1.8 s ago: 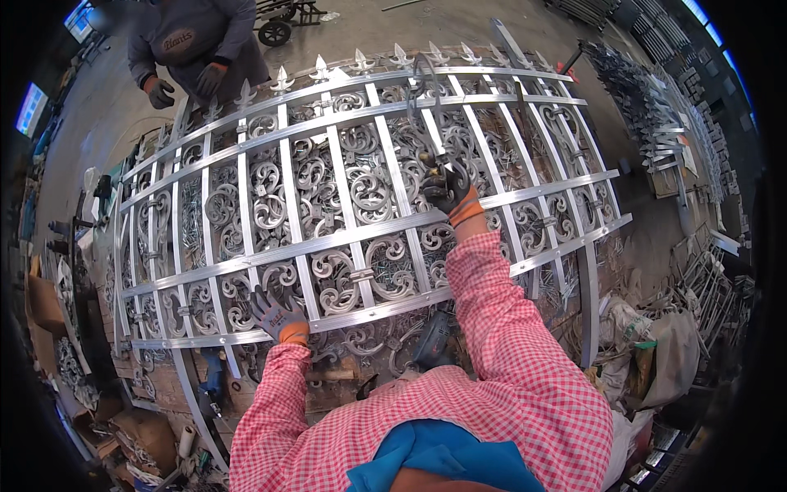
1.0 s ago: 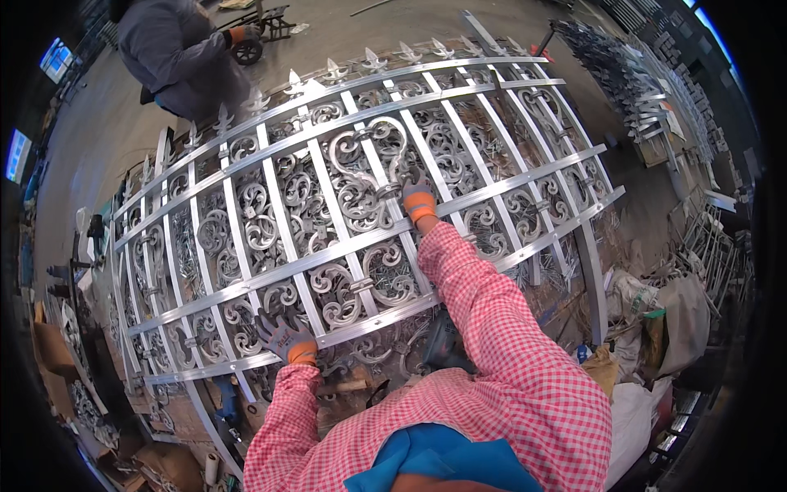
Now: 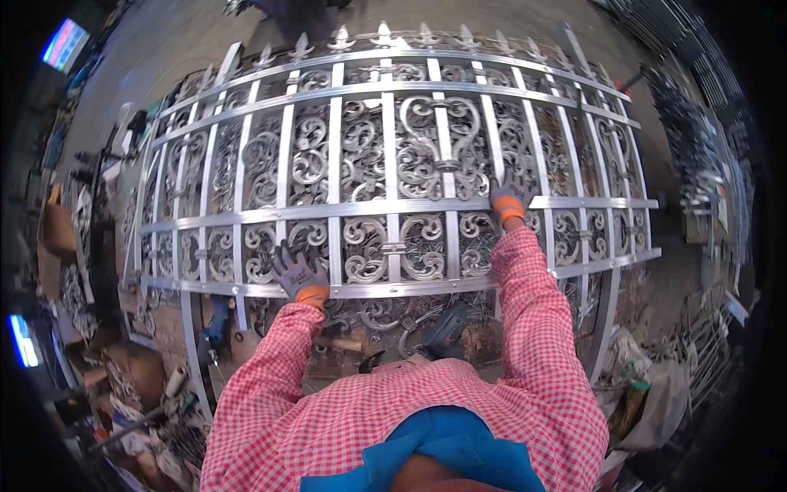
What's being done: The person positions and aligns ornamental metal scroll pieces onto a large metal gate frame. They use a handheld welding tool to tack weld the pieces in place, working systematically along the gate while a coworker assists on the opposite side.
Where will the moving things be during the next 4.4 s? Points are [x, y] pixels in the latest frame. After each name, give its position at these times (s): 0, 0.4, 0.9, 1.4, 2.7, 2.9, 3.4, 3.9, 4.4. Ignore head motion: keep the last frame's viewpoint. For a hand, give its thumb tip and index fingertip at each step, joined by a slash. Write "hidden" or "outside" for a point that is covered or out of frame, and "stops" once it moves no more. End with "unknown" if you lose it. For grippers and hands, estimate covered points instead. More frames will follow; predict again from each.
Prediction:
left hand: [315, 261]/[299, 252] [321, 261]/[300, 252] [250, 220]/[222, 217] [239, 206]/[221, 202] [427, 205]/[424, 175] [426, 206]/[421, 178] [428, 199]/[422, 171] stops
right hand: [491, 179]/[508, 168] [494, 176]/[508, 168] [494, 175]/[508, 165] [490, 177]/[504, 168] [483, 179]/[498, 169] [481, 179]/[496, 171] [480, 179]/[493, 175] stops

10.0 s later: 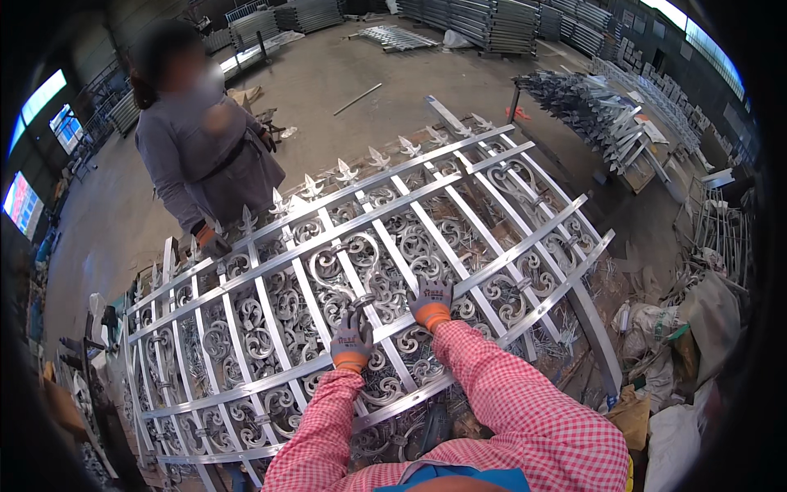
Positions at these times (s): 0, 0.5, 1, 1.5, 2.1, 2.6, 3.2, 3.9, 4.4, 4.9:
heart-shaped metal scroll ornament: [346, 267] [346, 267] [344, 269] [344, 269] [347, 268] [347, 267] [348, 266] [313, 275] [305, 288] [305, 283]
left hand: [368, 328]/[353, 313] [371, 329]/[353, 311] [374, 327]/[354, 310] [368, 318]/[352, 307] [367, 315]/[357, 309] [367, 315]/[357, 308] [367, 314]/[357, 308] [323, 327]/[312, 322] stops

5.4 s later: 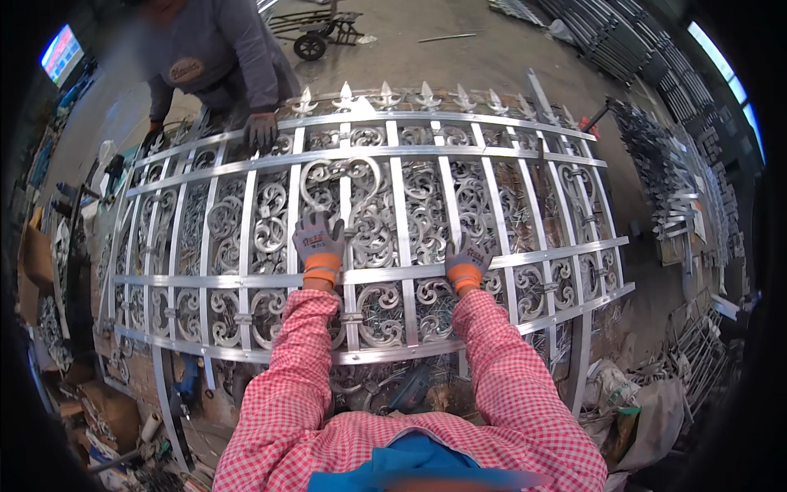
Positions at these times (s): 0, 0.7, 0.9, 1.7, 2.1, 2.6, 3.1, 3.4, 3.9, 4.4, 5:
left hand: [346, 232]/[321, 212] [366, 235]/[333, 203] [367, 236]/[333, 202] [363, 232]/[331, 203] [363, 229]/[331, 202] [364, 230]/[331, 201] [364, 229]/[332, 200] [362, 228]/[329, 200] [361, 227]/[330, 198] [316, 303]/[296, 278] [248, 362]/[221, 350]
right hand: [450, 243]/[468, 234] [448, 245]/[464, 235] [447, 244]/[464, 237] [443, 245]/[461, 235] [444, 245]/[462, 236] [442, 245]/[459, 237] [443, 244]/[460, 237] [443, 244]/[458, 238] [443, 244]/[458, 239] [440, 235]/[462, 222] [423, 335]/[446, 313]

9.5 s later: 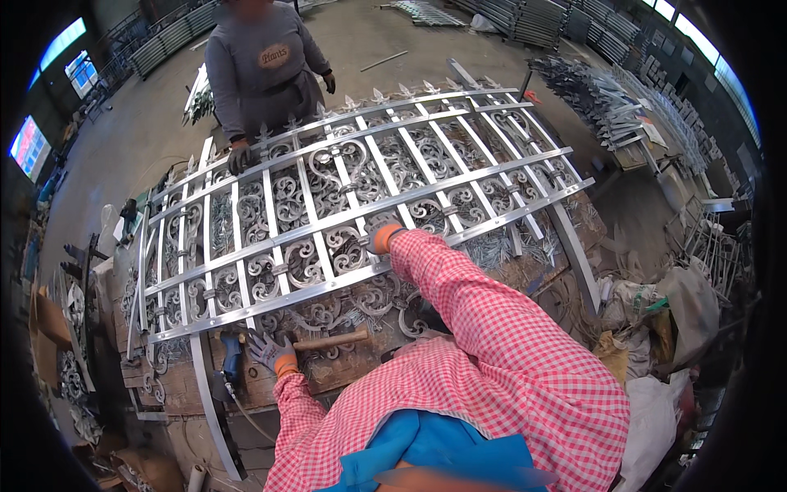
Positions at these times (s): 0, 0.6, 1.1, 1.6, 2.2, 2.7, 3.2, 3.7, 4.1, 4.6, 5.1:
left hand: [285, 338]/[259, 333] [289, 341]/[266, 334] [288, 341]/[266, 335] [288, 340]/[265, 335] [289, 339]/[266, 335] [290, 340]/[267, 334] [289, 342]/[268, 336] [289, 342]/[266, 335] [288, 342]/[267, 337] [289, 341]/[268, 336] [291, 282]/[265, 280]
right hand: [368, 244]/[367, 234] [405, 289]/[395, 259] [402, 292]/[394, 259] [401, 288]/[392, 259] stops

